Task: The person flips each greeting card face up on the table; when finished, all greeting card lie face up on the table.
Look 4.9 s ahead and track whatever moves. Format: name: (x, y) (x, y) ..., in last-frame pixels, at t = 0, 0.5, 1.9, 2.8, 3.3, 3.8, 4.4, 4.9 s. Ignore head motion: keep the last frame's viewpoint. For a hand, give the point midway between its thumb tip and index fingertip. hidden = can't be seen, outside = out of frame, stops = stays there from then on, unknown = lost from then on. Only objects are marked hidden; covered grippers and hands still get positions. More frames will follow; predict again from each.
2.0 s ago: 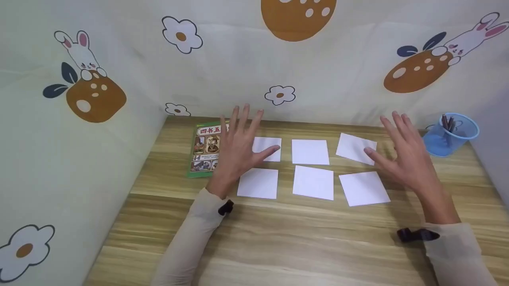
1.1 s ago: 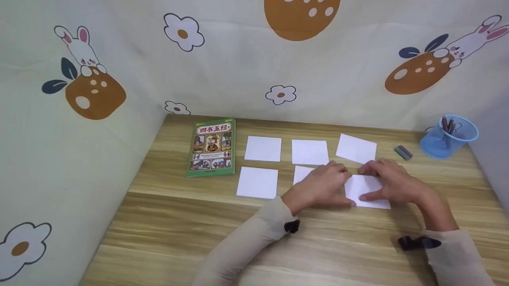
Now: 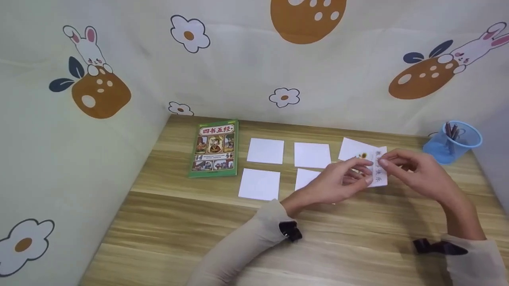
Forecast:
sunflower greeting card: (371, 168) (367, 193) stops
left hand: (369, 175) (355, 179) (327, 178) (314, 184) (309, 176) (317, 153) (312, 170) (302, 182)
right hand: (376, 168) (363, 179) (344, 177) (321, 186) (319, 180) (323, 168) (320, 176) (318, 188)

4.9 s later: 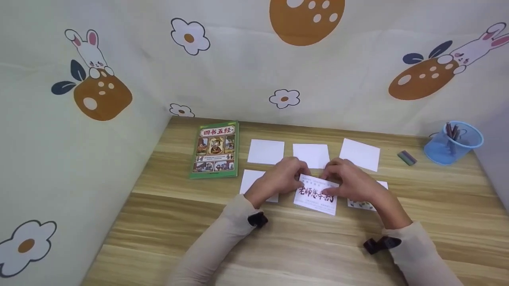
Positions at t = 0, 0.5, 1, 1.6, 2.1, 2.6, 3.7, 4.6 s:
left hand: (303, 183) (302, 180) (297, 172) (269, 176) (264, 185) (261, 186) (262, 166) (251, 180)
right hand: (319, 189) (319, 184) (308, 181) (267, 188) (265, 187) (267, 187) (265, 177) (272, 181)

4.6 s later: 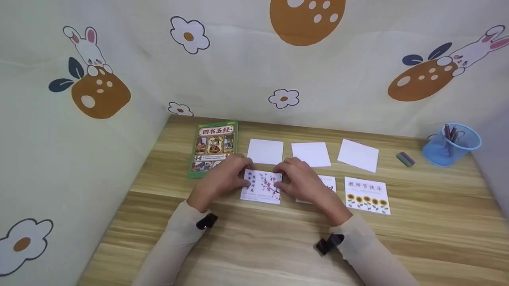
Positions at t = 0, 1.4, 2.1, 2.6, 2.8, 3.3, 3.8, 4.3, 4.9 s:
greeting card with four red calligraphy characters: (358, 155) (358, 155) (358, 155) (360, 150) (359, 147) (360, 143) (361, 150) (360, 154) (360, 155)
left hand: (249, 180) (320, 166) (348, 159) (350, 150) (349, 145) (355, 153) (353, 163) (351, 160) (349, 153)
right hand: (271, 181) (364, 159) (366, 164) (357, 156) (355, 149) (366, 140) (369, 156) (364, 164) (355, 157)

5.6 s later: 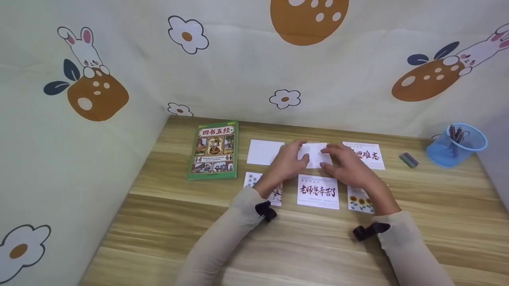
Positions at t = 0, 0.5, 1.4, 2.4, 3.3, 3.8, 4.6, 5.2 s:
left hand: (304, 149) (292, 149) (300, 140) (300, 153) (302, 158) (279, 152) (262, 152) (256, 136)
right hand: (319, 161) (319, 160) (320, 154) (330, 152) (323, 159) (305, 158) (274, 166) (270, 158)

